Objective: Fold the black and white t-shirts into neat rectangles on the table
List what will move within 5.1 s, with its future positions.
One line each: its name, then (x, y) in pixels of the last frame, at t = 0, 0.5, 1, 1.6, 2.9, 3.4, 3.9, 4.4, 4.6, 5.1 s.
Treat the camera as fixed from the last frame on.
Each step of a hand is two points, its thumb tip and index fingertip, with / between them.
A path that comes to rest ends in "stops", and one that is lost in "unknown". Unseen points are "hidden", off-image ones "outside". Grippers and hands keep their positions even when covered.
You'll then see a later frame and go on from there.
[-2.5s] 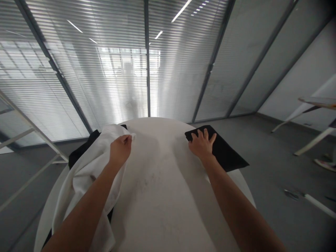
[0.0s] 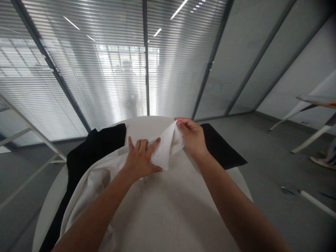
white t-shirt: (110, 172) (127, 164) (127, 164) (112, 170) (129, 160) (123, 163) (121, 181) (119, 180) (118, 179) (111, 168)
left hand: (161, 166)/(157, 140) (129, 132)/(132, 138) (117, 126)/(118, 135) (161, 154)/(155, 141) (128, 125)/(125, 132) (126, 125)/(124, 134) (152, 145)/(149, 129) (138, 119)/(138, 115) (145, 106)/(144, 102) (121, 81)/(112, 79)
right hand: (179, 122)/(174, 120) (177, 131)/(175, 125) (177, 128)/(174, 128) (168, 129)/(168, 135) (179, 124)/(179, 128) (157, 145)/(157, 136) (160, 139)/(154, 141) (157, 143)/(157, 137) (154, 147)/(157, 145) (156, 159)/(155, 151)

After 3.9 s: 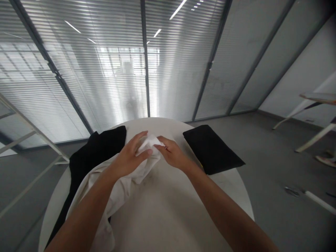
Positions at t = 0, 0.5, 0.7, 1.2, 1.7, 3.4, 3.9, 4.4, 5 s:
white t-shirt: (120, 183) (117, 183) (117, 181) (110, 171) (108, 166) hidden hidden (156, 173) (148, 180)
left hand: (149, 149)/(147, 132) (134, 124)/(134, 121) (140, 112)/(140, 108) (117, 89)/(109, 87) (100, 77)/(95, 81) unknown
right hand: (156, 142)/(152, 144) (154, 146)/(154, 140) (152, 149)/(156, 147) (154, 161)/(153, 153) (166, 145)/(162, 144) unknown

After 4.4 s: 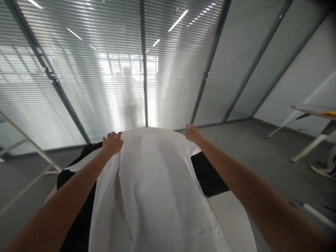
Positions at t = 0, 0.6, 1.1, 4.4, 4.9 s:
white t-shirt: (152, 193) (144, 201) (145, 200) (149, 197) (149, 198)
left hand: (123, 140)/(121, 133) (121, 175)/(118, 162) (117, 177)/(116, 167) unknown

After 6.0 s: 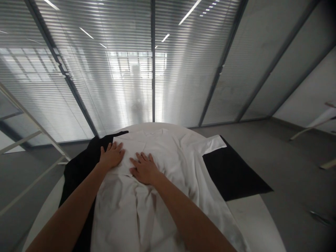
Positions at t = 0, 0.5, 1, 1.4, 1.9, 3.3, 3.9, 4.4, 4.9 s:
white t-shirt: (155, 193) (154, 189) (157, 189) (157, 189) (159, 190) hidden (161, 188) (160, 186) (160, 184)
left hand: (123, 150)/(122, 143) (135, 157)/(133, 149) stops
right hand: (131, 169)/(131, 159) (175, 143)/(175, 139) (216, 137)/(217, 138) (215, 139)/(223, 138) (208, 135)/(206, 131) unknown

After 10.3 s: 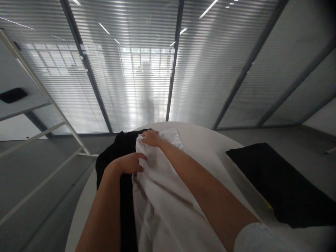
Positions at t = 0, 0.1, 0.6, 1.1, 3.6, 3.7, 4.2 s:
white t-shirt: (165, 190) (165, 191) (165, 192) (169, 192) (183, 201) (183, 201) (187, 199)
left hand: (142, 171)/(147, 160) (142, 169)/(148, 158) (138, 168)/(146, 155) (144, 160)/(141, 149) (155, 157)/(150, 155) (156, 154)/(153, 152) (166, 150)/(161, 141)
right hand: (142, 139)/(142, 136) (143, 137)/(144, 135) (143, 136)/(143, 133) (165, 134)/(166, 128) (194, 162)/(187, 154) (195, 161)/(188, 151) (206, 154)/(204, 144)

